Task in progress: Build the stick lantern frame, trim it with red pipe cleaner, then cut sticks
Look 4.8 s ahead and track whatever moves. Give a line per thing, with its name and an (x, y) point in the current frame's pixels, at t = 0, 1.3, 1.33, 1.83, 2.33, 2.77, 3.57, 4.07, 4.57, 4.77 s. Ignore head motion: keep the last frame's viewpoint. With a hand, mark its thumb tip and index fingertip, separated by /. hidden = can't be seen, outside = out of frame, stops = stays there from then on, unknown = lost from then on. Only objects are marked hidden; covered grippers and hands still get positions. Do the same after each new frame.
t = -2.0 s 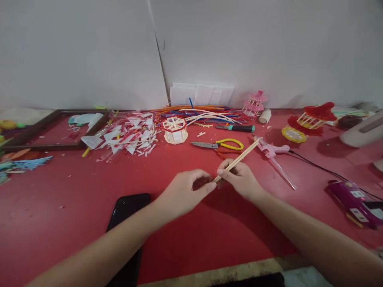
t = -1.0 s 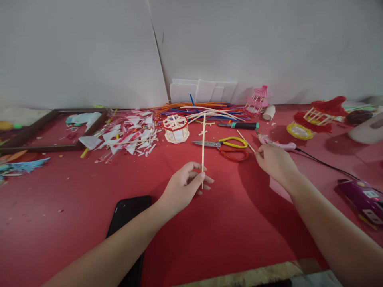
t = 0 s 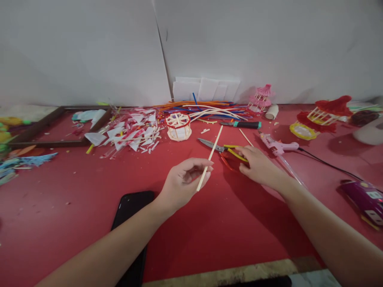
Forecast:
wooden stick: (210, 158) (188, 164) (188, 164) (192, 164) (193, 165) (193, 167) (221, 117) (232, 114) (228, 118) (230, 118)
scissors with red and yellow handles: (223, 150) (238, 172) (239, 172) (238, 174) (239, 175) (240, 176) (246, 162) (250, 162) (245, 164) (246, 162)
stick lantern frame with red trim: (178, 127) (178, 127) (178, 127) (178, 127) (178, 127) (178, 127) (178, 127) (177, 125) (197, 131) (203, 135)
left hand: (211, 175)/(211, 167) (195, 157)/(194, 152) (196, 158)/(194, 152) (198, 160)/(198, 152) (200, 161)/(198, 157) (200, 162)/(200, 155) (168, 136)/(158, 131) (189, 134)/(159, 115) (196, 142)/(179, 121) (202, 148)/(188, 124)
right hand: (242, 163)/(233, 151) (235, 187)/(250, 185) (235, 187)/(250, 186) (235, 191)/(252, 188) (235, 192)/(252, 188) (237, 193)/(254, 187) (255, 158)/(252, 190) (254, 155)/(262, 183) stops

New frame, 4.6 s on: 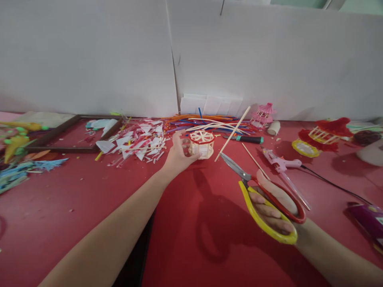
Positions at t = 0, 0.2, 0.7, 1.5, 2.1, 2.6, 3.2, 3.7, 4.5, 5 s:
wooden stick: (232, 134) (234, 134) (229, 136) (225, 138) (235, 131) (242, 125) (243, 122) (240, 121) (214, 153) (204, 171)
scissors with red and yellow handles: (249, 181) (251, 179) (247, 180) (244, 182) (254, 183) (261, 177) (262, 176) (259, 171) (251, 179) (250, 192)
stick lantern frame with red trim: (202, 144) (208, 149) (209, 150) (209, 151) (210, 152) (214, 155) (214, 154) (186, 140) stops
left hand: (200, 154)/(186, 133) (206, 160)/(193, 137) (207, 162)/(196, 137) (209, 163)/(199, 140) (207, 165)/(202, 142) (209, 166)/(206, 142) (208, 164)/(205, 141) (186, 150)/(175, 131) (212, 148)/(214, 146) (213, 167)/(211, 171)
right hand: (255, 172)/(262, 202) (256, 170)/(263, 200) (253, 170)/(256, 201) (249, 173)/(257, 204) (260, 173)/(270, 209) (271, 168)/(281, 203) (274, 167)/(281, 202) (272, 166)/(265, 198) (242, 191)/(265, 193) (240, 202)/(259, 201)

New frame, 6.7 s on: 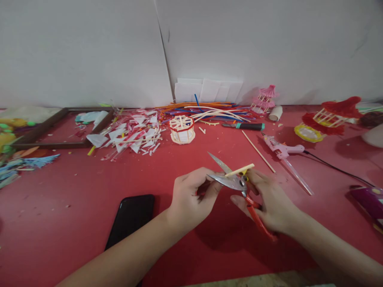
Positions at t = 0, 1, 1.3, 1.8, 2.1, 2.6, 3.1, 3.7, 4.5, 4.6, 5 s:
left hand: (220, 180)/(221, 186) (221, 183)/(226, 183) (224, 183)/(225, 189) (223, 183)/(225, 187) (224, 182)/(225, 187) (221, 184)/(227, 187) stops
right hand: (235, 196)/(244, 190) (245, 202)/(247, 192) (245, 201)/(250, 193) (237, 197)/(249, 192) (231, 203)/(247, 189) (233, 199)/(251, 191) (234, 199)/(251, 192) (232, 200)/(253, 195) (231, 199)/(246, 190) (232, 201)/(244, 189) (239, 198)/(253, 194)

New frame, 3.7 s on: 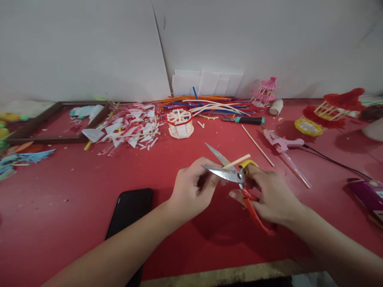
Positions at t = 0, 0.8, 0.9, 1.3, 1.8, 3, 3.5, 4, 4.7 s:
left hand: (219, 173)/(223, 176) (216, 174)/(227, 176) (217, 174)/(227, 175) (218, 175)/(225, 177) (218, 173)/(227, 176) (212, 177)/(227, 175) (215, 176)/(227, 178) (219, 174)/(225, 176) (218, 173)/(225, 187)
right hand: (230, 193)/(251, 188) (229, 192)/(244, 183) (229, 194)/(242, 182) (237, 192)/(251, 187) (231, 191)/(245, 182) (230, 193)/(245, 181) (230, 194)/(247, 184) (229, 191)/(249, 187) (231, 192)/(241, 180)

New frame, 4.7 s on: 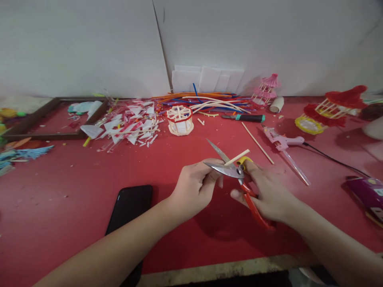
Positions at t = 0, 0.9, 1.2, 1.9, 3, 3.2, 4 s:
left hand: (218, 170)/(224, 184) (221, 172)/(227, 179) (220, 171)/(227, 181) (214, 174)/(227, 184) (223, 174)/(226, 176) (221, 173)/(226, 174) (218, 174)/(232, 175)
right hand: (230, 189)/(240, 177) (235, 190)/(250, 183) (235, 189)/(250, 184) (233, 189)/(248, 181) (238, 189)/(255, 184) (238, 188)/(257, 184) (237, 187)/(255, 181)

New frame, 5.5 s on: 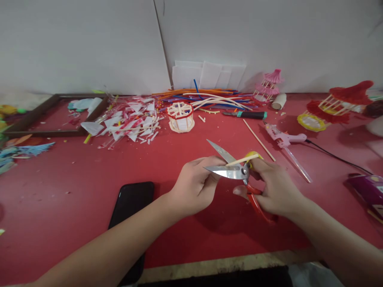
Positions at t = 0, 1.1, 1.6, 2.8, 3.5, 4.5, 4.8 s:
wooden stick: (215, 171) (189, 152) (200, 168) (207, 170) (208, 176) (204, 171) (208, 171)
scissors with red and yellow handles: (245, 175) (245, 156) (238, 158) stops
left hand: (217, 171)/(230, 174) (198, 148)/(201, 152) (216, 168)/(214, 170) (228, 174)/(226, 174) (224, 178)/(228, 176) (219, 174)/(220, 179) (222, 172)/(222, 176)
right hand: (236, 185)/(255, 180) (242, 167)/(253, 166) (243, 167)/(245, 161) (238, 176)/(231, 169) (239, 179)/(231, 176) (241, 177)/(231, 179) (237, 176)/(233, 180)

